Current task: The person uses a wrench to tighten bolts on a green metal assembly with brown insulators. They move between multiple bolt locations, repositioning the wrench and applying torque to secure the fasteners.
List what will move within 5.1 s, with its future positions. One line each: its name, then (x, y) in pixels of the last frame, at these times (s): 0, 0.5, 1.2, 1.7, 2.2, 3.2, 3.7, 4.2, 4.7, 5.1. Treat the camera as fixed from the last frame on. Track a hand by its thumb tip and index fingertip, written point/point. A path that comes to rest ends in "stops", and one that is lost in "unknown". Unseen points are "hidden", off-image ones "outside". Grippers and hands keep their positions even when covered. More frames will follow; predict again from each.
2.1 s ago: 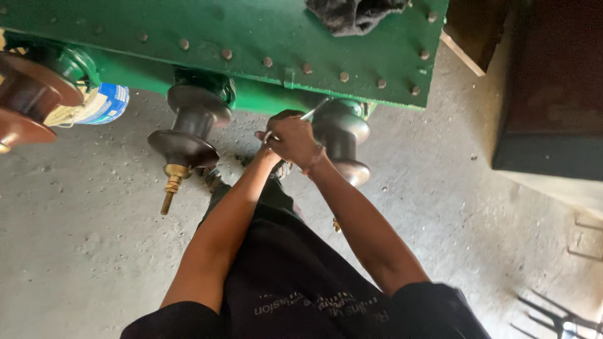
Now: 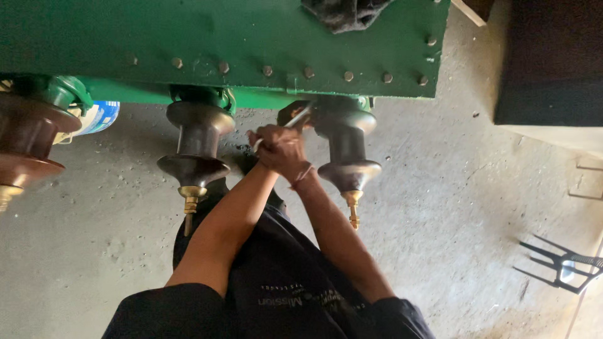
silver metal wrench: (286, 125) (371, 114) (341, 133) (384, 142) (362, 111) (361, 109) (352, 118) (368, 112) (305, 112) (361, 111)
left hand: (312, 122)/(309, 114) (332, 92)/(330, 94) (337, 97)/(330, 90) (331, 94)/(328, 91) (326, 99)/(325, 88) (328, 105)/(329, 94) (328, 106)/(330, 96) (330, 101)/(335, 90) (318, 110)/(323, 97) (330, 103)/(332, 94)
right hand: (263, 133)/(270, 135) (422, 107)/(401, 126) (337, 133)/(325, 139) (410, 134)/(392, 143) (407, 102)/(390, 114) (391, 99)/(374, 107) (374, 108)/(356, 122) (410, 101)/(397, 117) (296, 134)/(294, 129) (403, 106)/(383, 122)

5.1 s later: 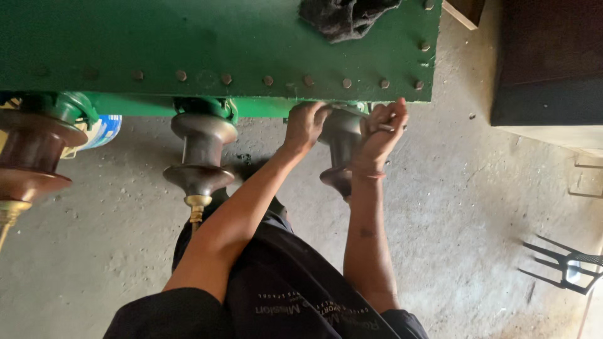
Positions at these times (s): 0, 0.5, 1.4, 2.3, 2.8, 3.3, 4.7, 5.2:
silver metal wrench: (360, 116) (352, 115) (363, 114) (369, 116) (297, 124) (366, 118) (369, 114) (333, 126)
left hand: (329, 109)/(331, 100) (327, 111)/(325, 99) (324, 110)/(329, 98) (331, 106)/(332, 97) (316, 122)/(317, 113) (331, 111)/(333, 98) (333, 107)/(337, 97) (328, 117)/(324, 99)
right hand: (401, 109)/(382, 126) (368, 111)/(357, 114) (386, 107)/(375, 114) (407, 106)/(397, 119) (305, 132)/(309, 121) (412, 108)/(397, 122) (406, 108)/(399, 115) (326, 121)/(323, 124)

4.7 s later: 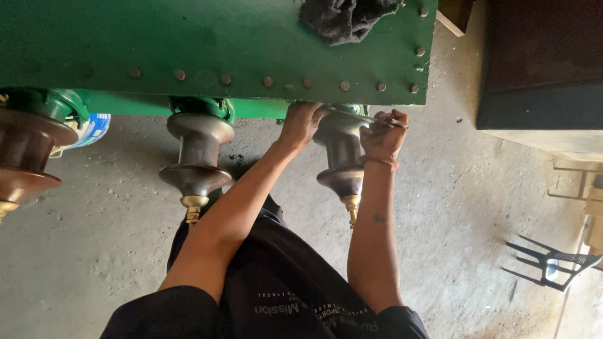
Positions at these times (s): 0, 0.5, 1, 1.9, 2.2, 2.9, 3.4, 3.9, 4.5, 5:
silver metal wrench: (363, 117) (328, 127) (366, 118) (351, 115) (300, 125) (334, 122) (376, 145) (365, 145) stops
left hand: (328, 109)/(332, 99) (323, 119)/(319, 101) (329, 111)/(331, 100) (324, 109)/(329, 97) (323, 121)/(324, 107) (322, 118)/(323, 104) (337, 108)/(321, 94) (329, 103)/(314, 91) (323, 103)/(318, 98) (321, 101)/(318, 93)
right hand: (398, 111)/(392, 118) (322, 122)/(318, 125) (406, 106)/(397, 121) (371, 108)/(356, 106) (284, 127)/(282, 126) (330, 116)/(323, 113) (364, 147)/(361, 147) (368, 126)/(354, 147) stops

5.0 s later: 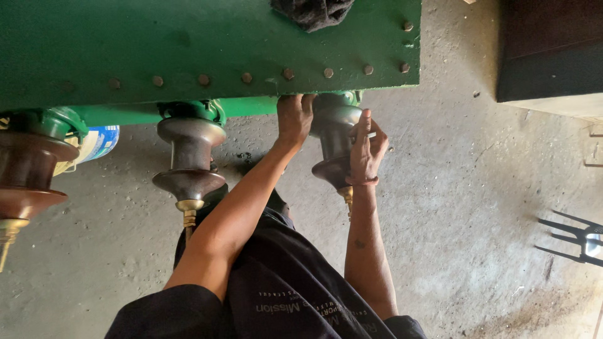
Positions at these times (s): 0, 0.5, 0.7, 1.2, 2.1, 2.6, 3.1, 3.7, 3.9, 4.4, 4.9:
left hand: (316, 90)/(313, 82) (313, 84)/(306, 74) (321, 92)/(314, 92) (319, 93)/(318, 93) (315, 94)/(315, 94) (311, 98)/(314, 86) (312, 89)/(307, 84) (317, 95)/(313, 93) (323, 97)/(317, 96) (319, 97)/(318, 97) (317, 95)/(314, 92)

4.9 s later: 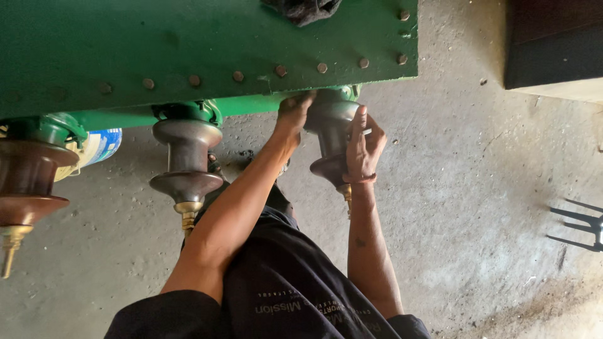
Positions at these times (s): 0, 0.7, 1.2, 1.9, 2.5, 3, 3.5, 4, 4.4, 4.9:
left hand: (316, 90)/(313, 87) (317, 93)/(310, 88) (318, 91)/(310, 83) (316, 92)/(314, 95) (316, 91)/(315, 86) (318, 92)/(315, 94) (318, 91)/(316, 88) (316, 96)/(314, 93) (297, 97)/(301, 99) (304, 92)/(303, 85)

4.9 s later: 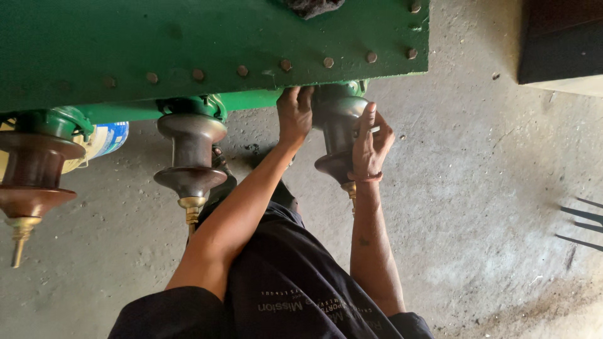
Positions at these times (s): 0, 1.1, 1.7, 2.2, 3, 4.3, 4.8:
silver metal wrench: (367, 131) (368, 129) (369, 129) (372, 130) (407, 197) (270, 227) (302, 242)
left hand: (310, 87)/(309, 79) (311, 89)/(325, 69) (317, 87)/(320, 76) (320, 90)/(322, 75) (277, 120)/(281, 118) (249, 166)/(249, 162) (255, 185)/(255, 186)
right hand: (372, 105)/(357, 128) (373, 105)/(358, 128) (374, 104)/(359, 127) (377, 104)/(362, 130) (431, 191)/(404, 200) (274, 220)/(265, 231) (306, 231)/(297, 243)

